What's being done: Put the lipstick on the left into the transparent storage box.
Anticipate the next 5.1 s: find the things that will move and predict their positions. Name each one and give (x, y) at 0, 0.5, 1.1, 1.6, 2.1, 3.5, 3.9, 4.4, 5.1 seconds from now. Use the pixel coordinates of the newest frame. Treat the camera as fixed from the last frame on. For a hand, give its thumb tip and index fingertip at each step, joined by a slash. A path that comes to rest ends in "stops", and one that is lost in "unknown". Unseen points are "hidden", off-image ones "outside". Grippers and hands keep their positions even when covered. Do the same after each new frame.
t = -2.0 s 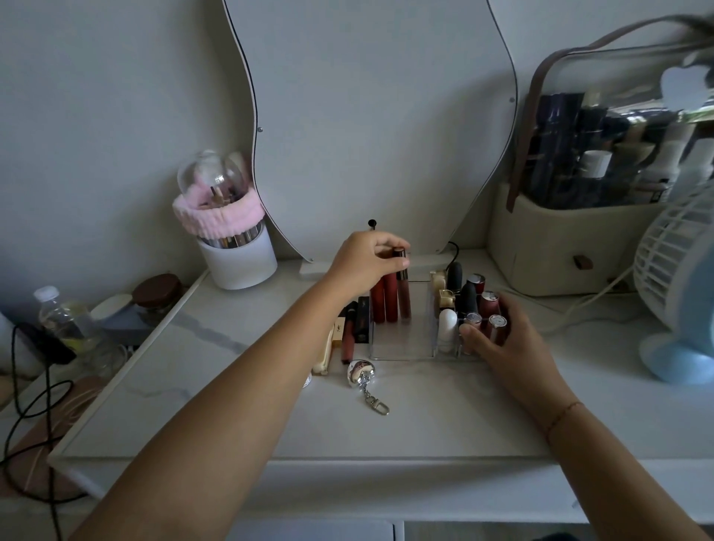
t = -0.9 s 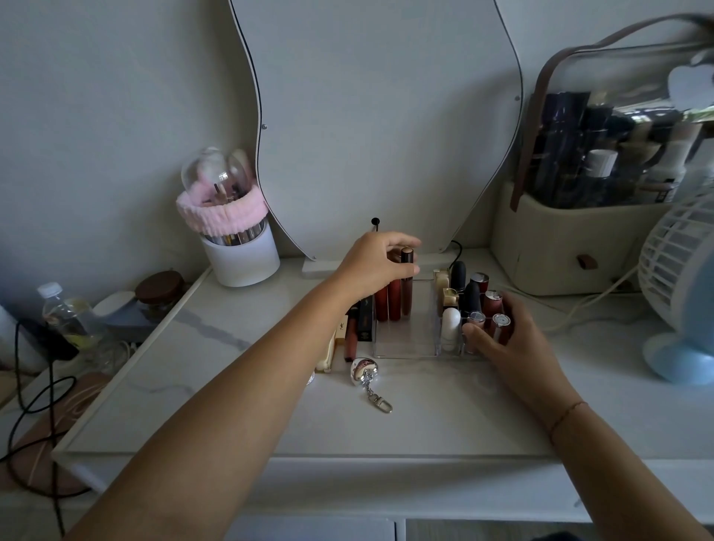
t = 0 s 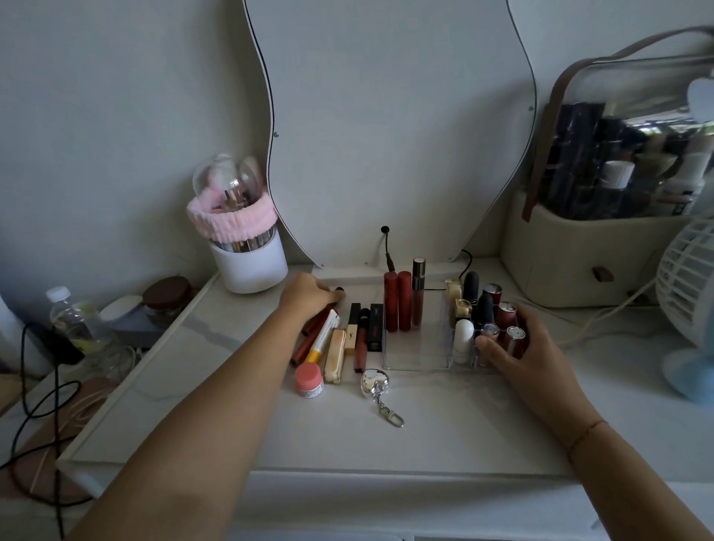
red lip gloss with black cap: (324, 309) (312, 267) (446, 261) (434, 292) stops
bright red lip gloss tube: (310, 339) (310, 339) hidden hidden hidden (301, 338) (302, 340) (293, 332) (402, 289)
left hand: (345, 293)/(332, 297) (321, 244)/(317, 234) (453, 239)/(460, 215) (442, 272)/(445, 253) (442, 275)/(442, 253) (318, 321)/(315, 314) (318, 305)/(312, 296) (313, 313)/(309, 310) (410, 265)/(403, 251)

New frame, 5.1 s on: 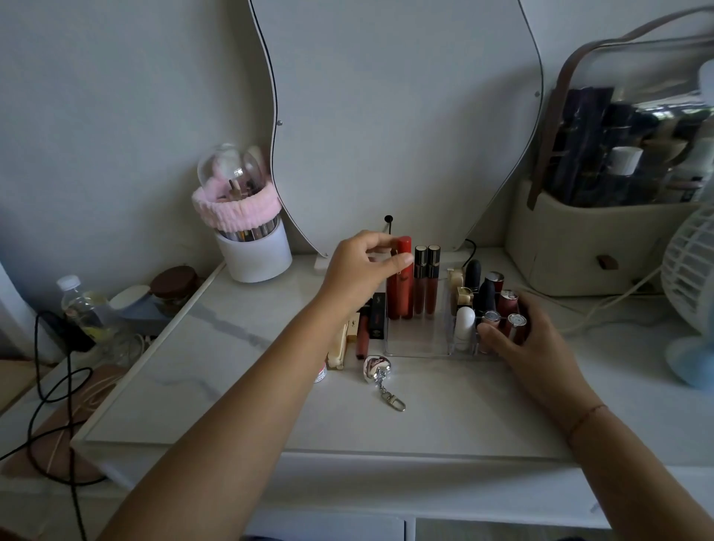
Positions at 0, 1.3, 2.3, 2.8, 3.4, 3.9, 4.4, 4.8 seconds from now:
bright red lip gloss tube: (404, 277) (393, 294) stops
black and gold slim lipstick: (353, 323) (353, 323) (350, 316) (346, 298) (417, 284) (410, 295) stops
left hand: (412, 252)/(406, 239) (336, 255)/(335, 251) (355, 293)/(346, 298) (355, 276)/(347, 264) (430, 257)/(428, 246) (421, 276)/(417, 265) (418, 272)/(414, 262) (418, 271)/(414, 258)

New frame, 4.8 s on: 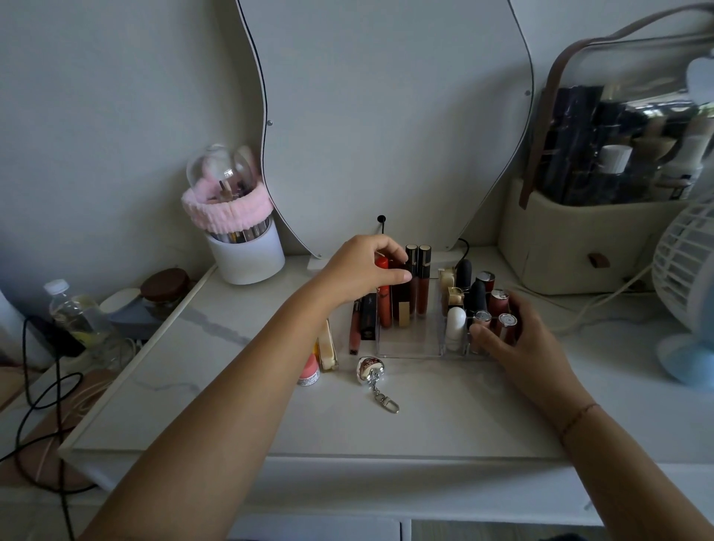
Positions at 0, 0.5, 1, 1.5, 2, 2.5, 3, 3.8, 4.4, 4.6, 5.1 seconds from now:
rose lip gloss with black cap: (355, 326) (355, 326) (345, 331) (338, 283) (432, 279) (424, 285) (424, 287) (432, 285) stops
left hand: (410, 272)/(406, 258) (357, 282)/(346, 285) (356, 307)/(346, 305) (333, 248)/(332, 236) (442, 250)/(440, 237) (431, 259)/(427, 251) (434, 259)/(430, 247) (448, 261)/(441, 248) (446, 263)/(442, 248) (448, 265)/(444, 246) (413, 241)/(408, 225)

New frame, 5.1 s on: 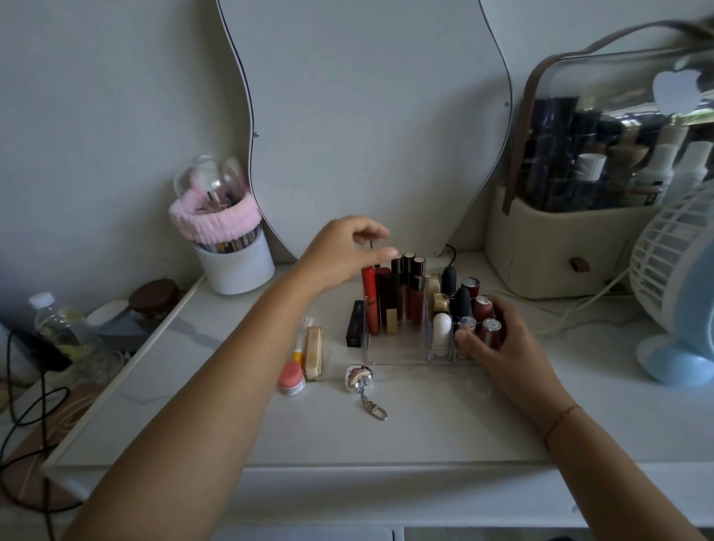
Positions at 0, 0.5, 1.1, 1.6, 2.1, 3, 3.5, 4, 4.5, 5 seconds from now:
black rectangular lipstick: (356, 323) (356, 324) (338, 308) (405, 303) (411, 307) (407, 309) (405, 309) (398, 311) stops
gold rectangular lipstick: (315, 352) (315, 352) (315, 352) (315, 352) (315, 352) (315, 352) (315, 352) (312, 349) (326, 330) (373, 313)
white tube with yellow cap: (301, 339) (301, 339) (301, 339) (301, 339) (301, 339) (301, 339) (301, 339) (306, 331) (309, 324) (299, 342)
left hand: (397, 249)/(393, 234) (364, 296)/(355, 295) (345, 285)/(341, 276) (418, 282)/(415, 261) (416, 299)/(400, 284) (400, 319)/(395, 309) (403, 318)/(396, 307) (344, 364)/(309, 328) (322, 333)/(312, 332) (390, 321)/(380, 317)

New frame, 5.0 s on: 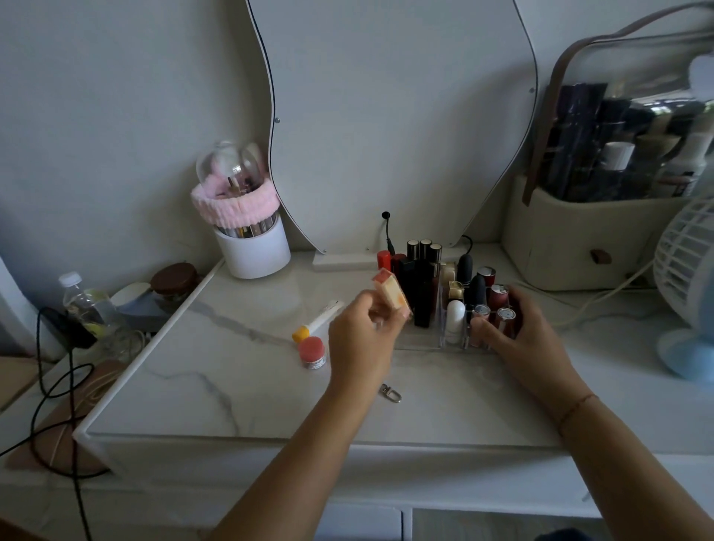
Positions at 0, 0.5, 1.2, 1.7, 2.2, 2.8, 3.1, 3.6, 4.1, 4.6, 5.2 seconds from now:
gold rectangular lipstick: (392, 296) (403, 305) (419, 309) (431, 307) stops
small pink lip balm jar: (311, 352) (311, 352) (311, 352) (311, 352) (311, 350) (350, 319) (398, 314) (398, 324) stops
white tube with yellow cap: (318, 320) (318, 320) (318, 320) (318, 320) (318, 320) (318, 320) (318, 320) (318, 320) (327, 312) (384, 294) (415, 293)
left hand: (407, 307)/(396, 303) (417, 311)/(395, 313) (413, 311)/(406, 311) (422, 312)/(418, 311) (333, 341)/(318, 322) (365, 321)/(354, 307) (409, 319)/(403, 304) (391, 314)/(389, 310) (321, 310)/(310, 318) (386, 296)/(385, 285) (421, 293)/(414, 282)

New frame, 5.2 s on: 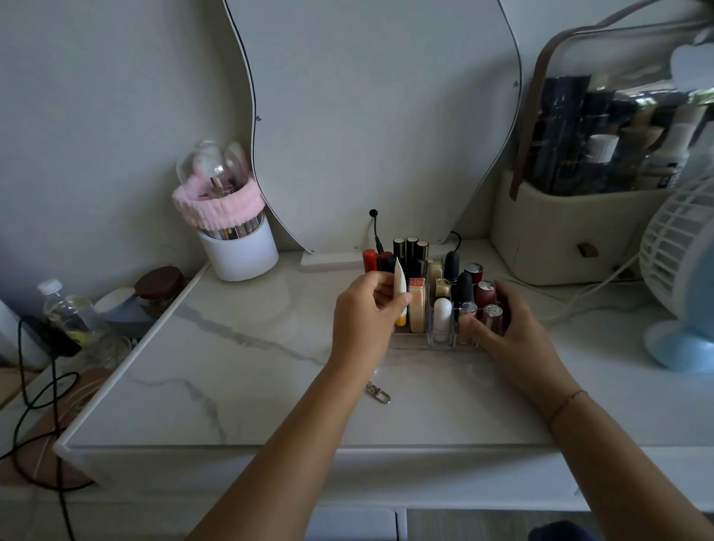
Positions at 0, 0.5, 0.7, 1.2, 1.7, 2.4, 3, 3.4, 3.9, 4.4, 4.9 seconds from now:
round silver keychain case: (364, 364) (364, 364) (364, 364) (364, 364) (364, 364) (364, 364) (367, 362) (369, 285) (377, 291) (381, 316) (391, 326)
left hand: (409, 291)/(401, 281) (397, 298)/(396, 293) (395, 303)/(395, 288) (399, 306)/(394, 298) (356, 309)/(356, 300) (385, 340)/(386, 317) (375, 374)/(371, 350) (375, 292)/(368, 266) (385, 297)/(373, 270) (393, 324)/(378, 299) (405, 330)/(380, 306)

